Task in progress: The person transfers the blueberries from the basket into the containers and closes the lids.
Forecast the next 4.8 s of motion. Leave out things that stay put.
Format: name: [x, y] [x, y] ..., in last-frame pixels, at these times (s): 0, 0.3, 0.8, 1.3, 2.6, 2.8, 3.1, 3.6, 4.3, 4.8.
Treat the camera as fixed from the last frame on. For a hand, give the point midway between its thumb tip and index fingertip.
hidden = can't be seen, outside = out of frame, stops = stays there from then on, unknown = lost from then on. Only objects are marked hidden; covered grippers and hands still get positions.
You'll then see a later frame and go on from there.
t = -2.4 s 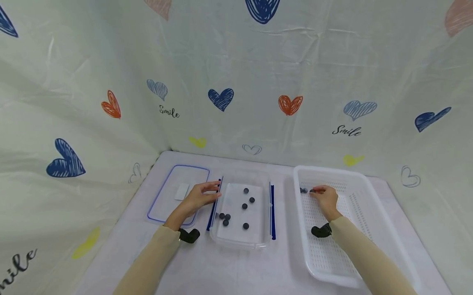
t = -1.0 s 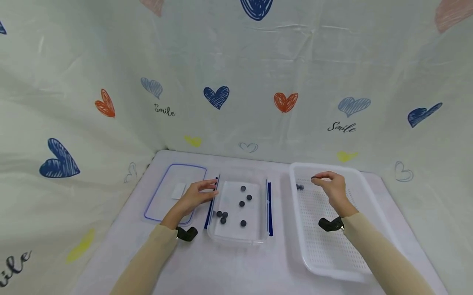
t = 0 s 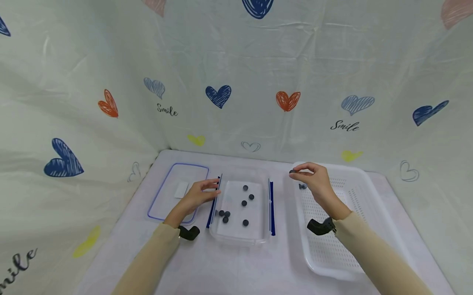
blueberry: [291, 171] [279, 173] [261, 182] [256, 189] [237, 216] stops
right hand: [291, 173] [278, 175] [260, 184] [254, 191] [282, 173] [290, 172] [300, 173] [307, 177] [307, 184] [306, 187]

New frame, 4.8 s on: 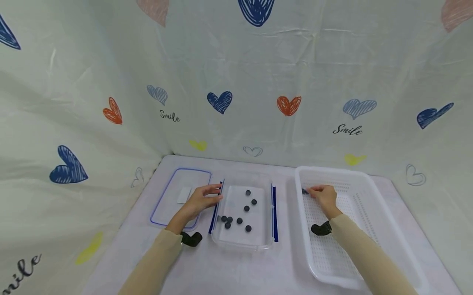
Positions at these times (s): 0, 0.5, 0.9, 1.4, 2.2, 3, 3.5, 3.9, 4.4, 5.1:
blueberry: [307, 192] [306, 192] [307, 192] [308, 190] [314, 185] [313, 177] [304, 177] [293, 179] [281, 183] [264, 192]
right hand: [309, 191] [307, 192] [307, 193] [308, 191] [314, 186] [312, 178] [304, 178] [293, 181] [281, 186] [263, 195]

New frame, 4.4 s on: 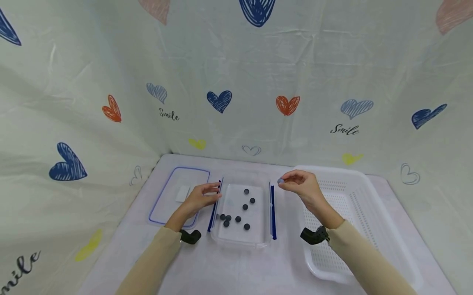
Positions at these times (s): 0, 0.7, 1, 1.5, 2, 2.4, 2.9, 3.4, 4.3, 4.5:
blueberry: [280, 181] [263, 190] [257, 196] [251, 210] [226, 203] stops
right hand: [280, 184] [262, 194] [256, 199] [251, 207] [261, 194] [278, 181] [294, 177] [303, 178] [303, 186] [302, 187]

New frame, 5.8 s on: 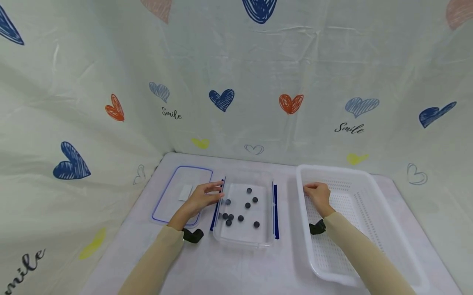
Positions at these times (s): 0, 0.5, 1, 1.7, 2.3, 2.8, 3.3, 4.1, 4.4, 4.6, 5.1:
blueberry: [305, 189] [305, 188] [307, 186] [313, 183] [314, 179] [308, 177] [300, 175] [278, 177] [269, 182] [264, 187] [257, 203]
right hand: [304, 189] [303, 189] [307, 187] [314, 184] [316, 179] [309, 178] [301, 176] [279, 179] [270, 183] [264, 188] [258, 199]

